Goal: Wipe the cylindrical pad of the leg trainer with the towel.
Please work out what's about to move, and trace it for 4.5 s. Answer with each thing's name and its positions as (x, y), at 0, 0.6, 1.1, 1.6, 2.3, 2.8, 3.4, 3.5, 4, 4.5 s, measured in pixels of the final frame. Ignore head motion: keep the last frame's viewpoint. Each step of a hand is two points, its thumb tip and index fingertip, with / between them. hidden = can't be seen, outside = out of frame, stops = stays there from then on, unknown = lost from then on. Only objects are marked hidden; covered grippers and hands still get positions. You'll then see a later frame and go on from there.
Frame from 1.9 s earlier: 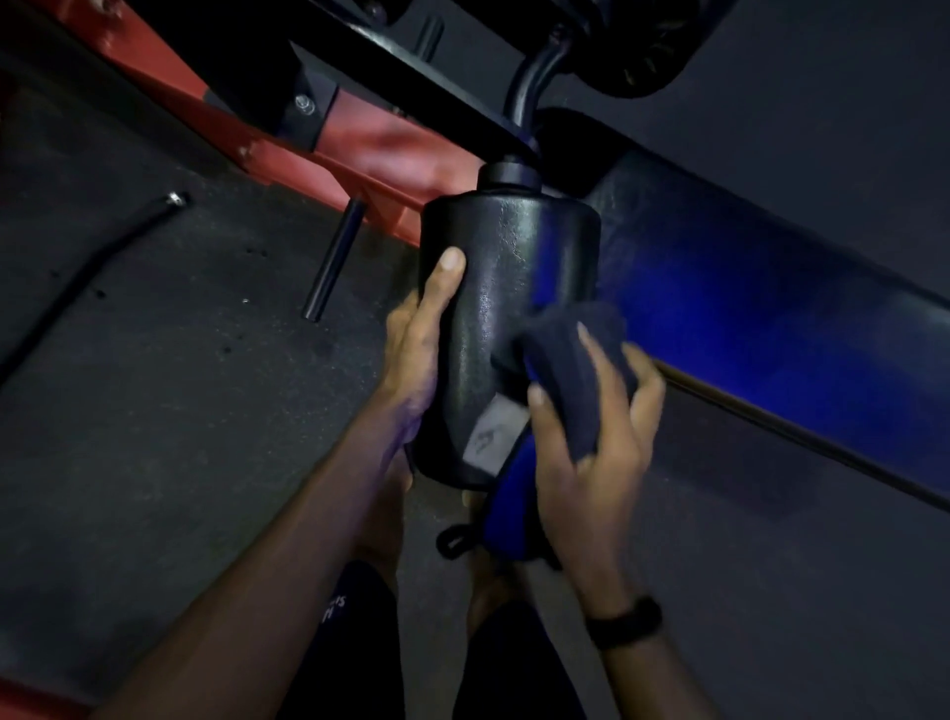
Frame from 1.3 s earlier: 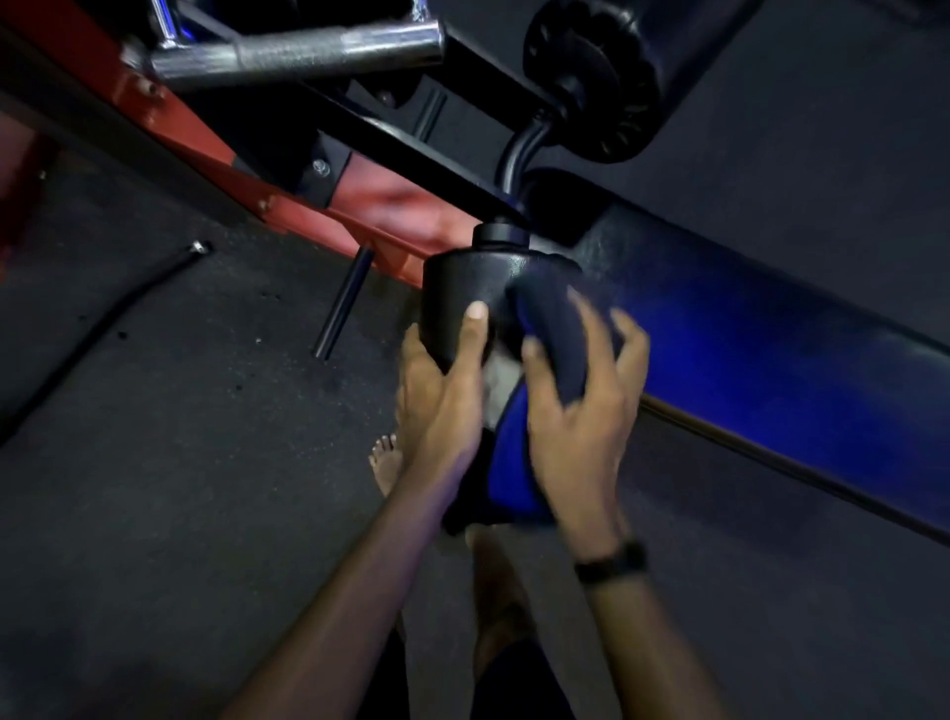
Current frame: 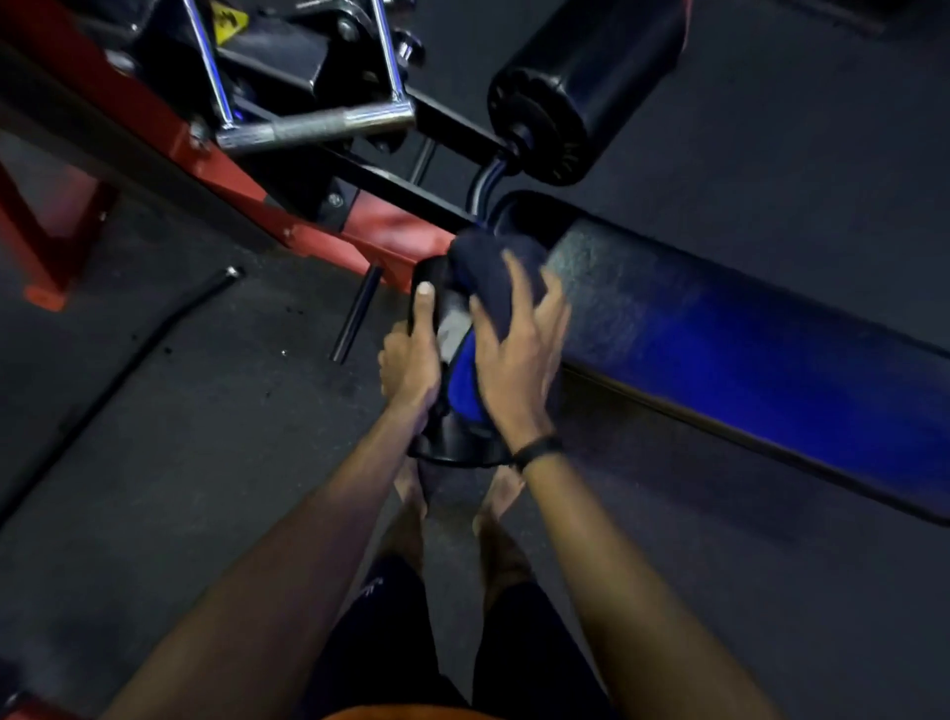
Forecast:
dark grey and blue towel: (487, 315) (486, 411) (468, 380) (472, 323) (489, 396) (461, 384) (489, 410) (499, 349) (491, 384) (475, 413)
left hand: (416, 284)/(426, 325) (439, 291)/(416, 302) (423, 289)/(436, 317) (432, 298)/(412, 298) (439, 299)/(402, 285) (408, 308)/(393, 283) (451, 307)/(396, 289) (459, 305)/(396, 290) (443, 301)/(405, 295) (404, 298)/(393, 309)
right hand: (478, 305)/(512, 256) (477, 412)/(505, 349) (462, 383)/(484, 314) (470, 327)/(501, 270) (477, 375)/(512, 332) (453, 382)/(475, 321) (483, 388)/(515, 347) (496, 318)/(528, 287) (480, 357)/(514, 319) (469, 412)/(493, 351)

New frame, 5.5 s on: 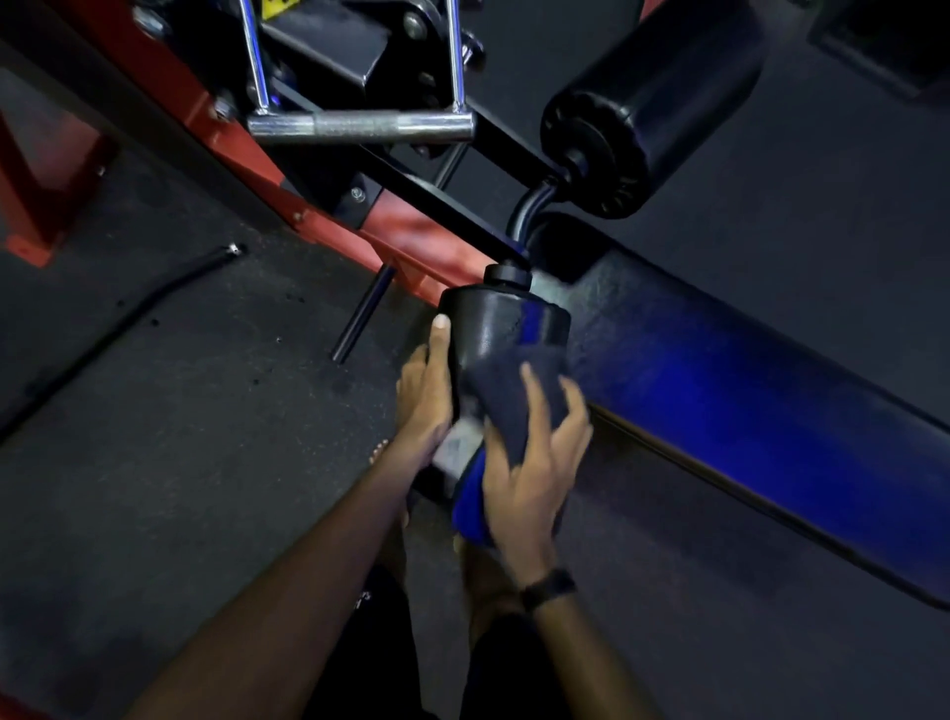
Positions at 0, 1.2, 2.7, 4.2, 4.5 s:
dark grey and blue towel: (505, 428) (506, 464) (522, 311) (532, 348) (516, 438)
left hand: (440, 307)/(451, 341) (462, 334)/(443, 342) (441, 308)/(485, 333) (442, 327)/(428, 333) (452, 326)/(419, 330)
right hand: (494, 428)/(531, 372) (497, 464)/(529, 404) (519, 292)/(559, 248) (528, 326)/(565, 289) (505, 411)/(545, 368)

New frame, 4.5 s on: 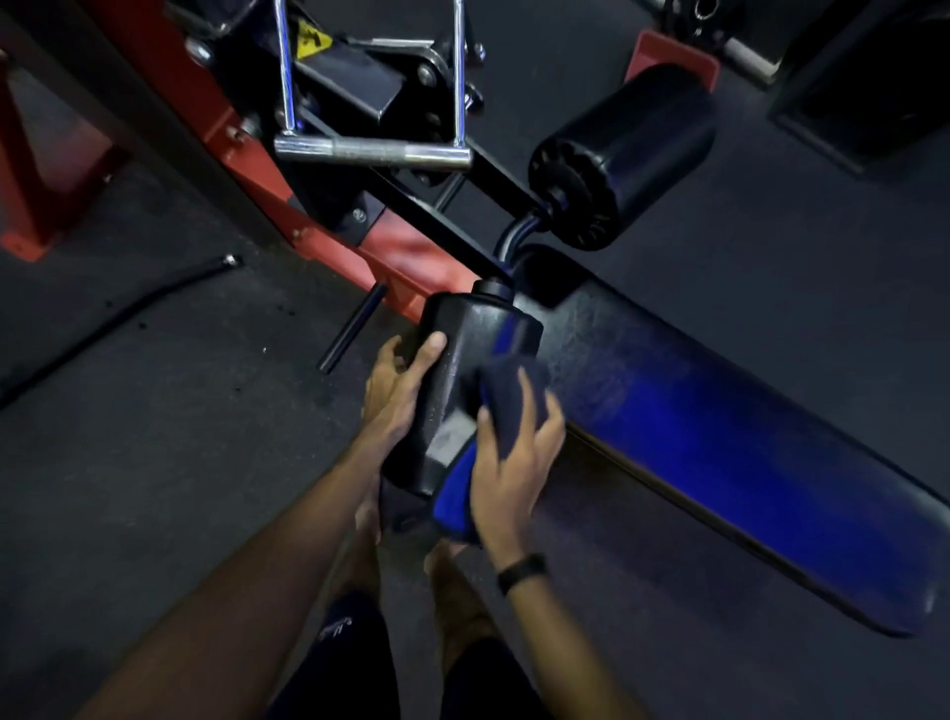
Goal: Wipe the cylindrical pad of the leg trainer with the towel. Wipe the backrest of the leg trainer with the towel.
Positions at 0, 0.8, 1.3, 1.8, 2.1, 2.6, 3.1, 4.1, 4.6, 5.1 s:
dark grey and blue towel: (493, 436) (492, 335) (568, 499) (481, 537) outside hidden hidden hidden hidden hidden
black cylindrical roller pad: (463, 396) (461, 392) (466, 403) (456, 420) stops
left hand: (441, 330)/(409, 338) (415, 336)/(422, 350) (428, 429)/(376, 378) (421, 507)/(383, 422) outside unknown
right hand: (485, 411)/(522, 374) (487, 324)/(519, 279) (565, 473)/(580, 422) (471, 506)/(507, 407) outside/(253, 564) unknown

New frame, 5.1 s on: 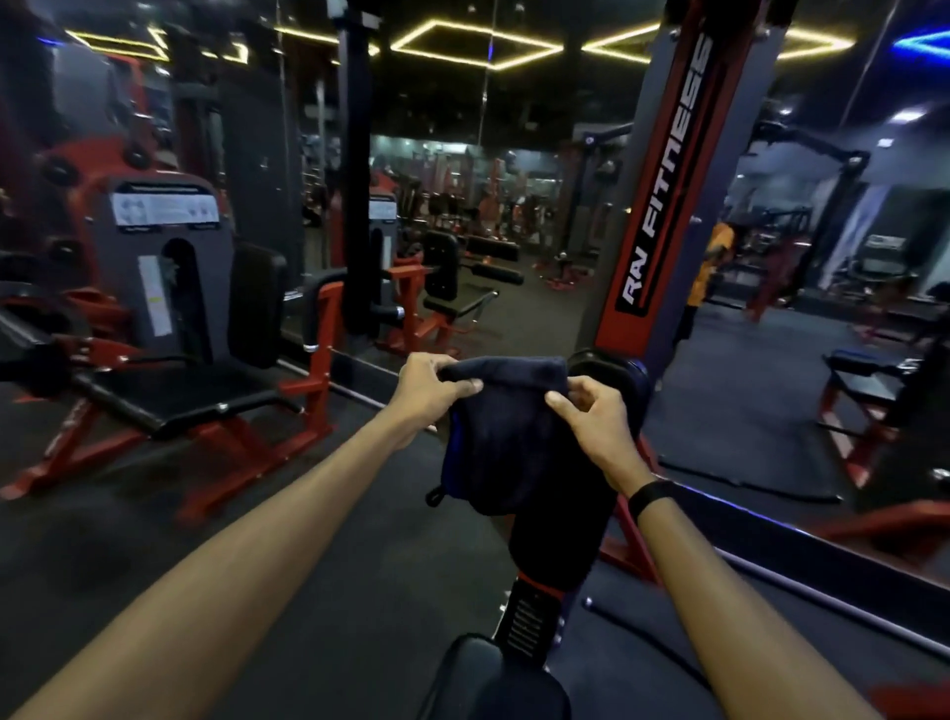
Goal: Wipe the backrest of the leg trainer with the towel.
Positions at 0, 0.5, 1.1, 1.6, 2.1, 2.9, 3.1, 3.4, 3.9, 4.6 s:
dark grey and blue towel: (502, 430) (516, 410) (577, 385) (605, 355) (621, 361) (607, 355) (631, 372) (618, 364) (634, 398) (610, 459)
left hand: (478, 386)/(474, 381) (500, 380)/(492, 371) (554, 369)/(555, 369) (596, 319)/(580, 332) (583, 307)/(599, 328) (589, 313)/(604, 318) (591, 316)/(610, 322) (600, 327)/(622, 322) (612, 352)/(640, 352) (621, 377)/(646, 360)
right hand: (547, 397)/(550, 390) (570, 392)/(563, 384) (619, 365)/(625, 357) (579, 342)/(611, 325) (629, 336)/(629, 347) (600, 335)/(616, 338) (651, 346)/(645, 359) (625, 340)/(640, 346) (654, 376)/(670, 387) (622, 440)/(648, 459)

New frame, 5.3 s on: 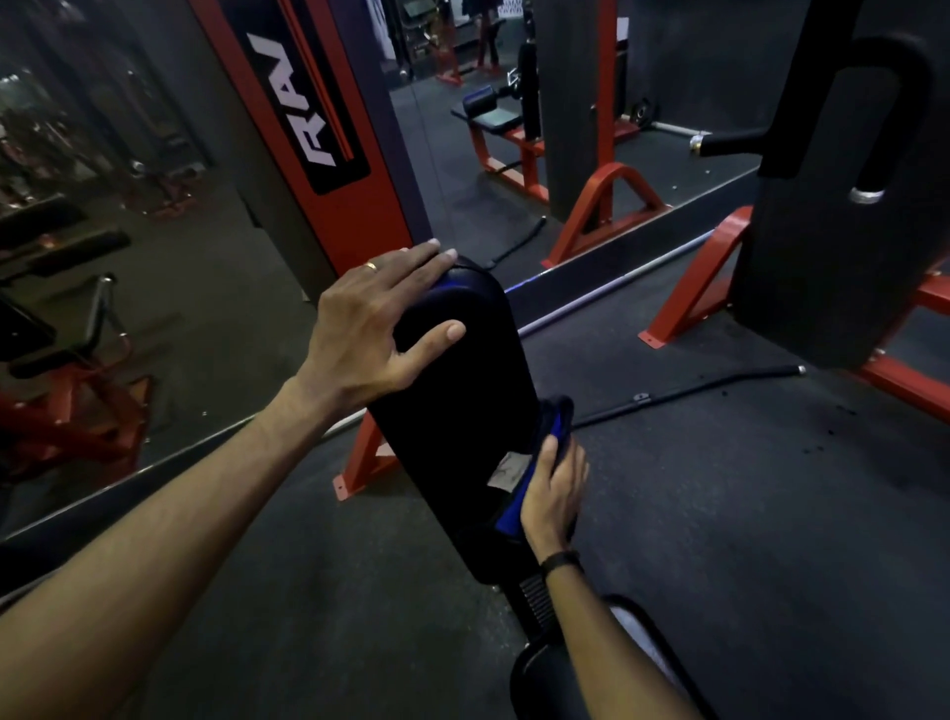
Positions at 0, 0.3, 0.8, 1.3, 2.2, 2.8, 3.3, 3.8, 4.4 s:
dark grey and blue towel: (537, 468) (511, 374) (507, 348) (485, 309) (405, 403) (388, 381) (370, 395) (357, 424) (401, 425)
left hand: (459, 314)/(448, 251) (459, 312)/(448, 251) (450, 302)/(449, 252) (345, 238)/(388, 218) (230, 266)/(305, 253) (224, 264)/(278, 242) (296, 254)/(342, 238) (370, 242)/(458, 243) (404, 300)/(456, 256)
right hand: (557, 432)/(554, 429) (516, 330)/(527, 317) (513, 299)/(518, 293) (477, 258)/(498, 257) (366, 421)/(338, 370) (353, 396)/(332, 339) (348, 404)/(336, 341) (356, 393)/(410, 367) (395, 384)/(493, 374)

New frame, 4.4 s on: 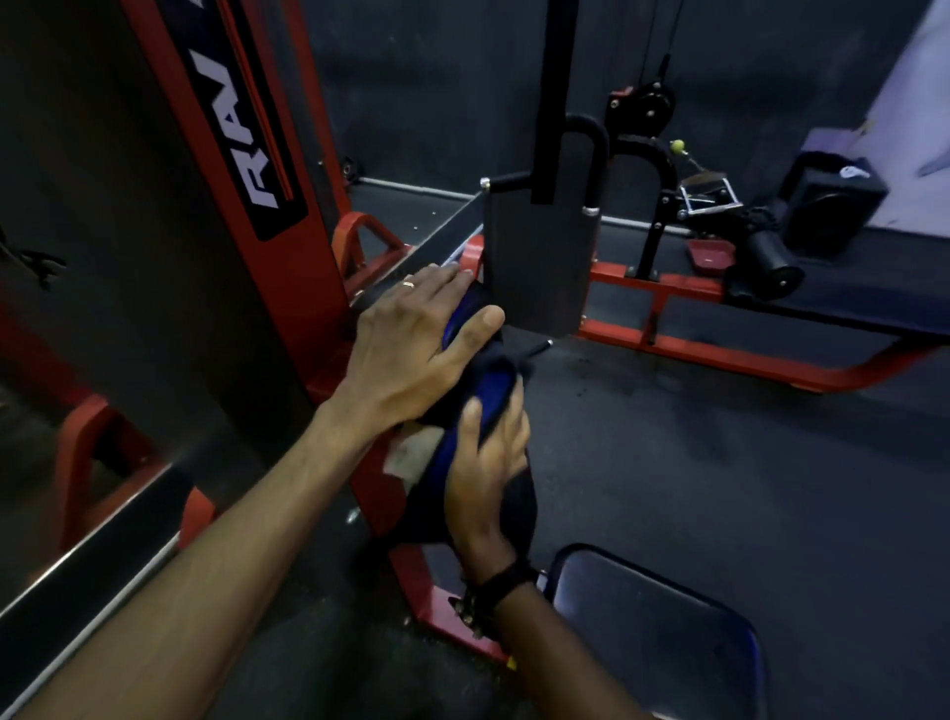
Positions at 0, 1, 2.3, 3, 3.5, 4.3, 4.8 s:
dark grey and blue towel: (463, 448) (501, 489) (517, 530) (526, 531) (539, 507) (531, 497) (531, 509)
left hand: (494, 309)/(470, 273) (516, 347)/(478, 280) (533, 394)/(507, 296) (529, 431)/(519, 361) (532, 439)/(509, 370) (532, 437)/(505, 372) unknown
right hand: (474, 400)/(514, 371) (512, 445)/(536, 438) (537, 500)/(546, 496) (517, 504)/(547, 481) (542, 472)/(525, 488) (538, 451)/(529, 447) unknown

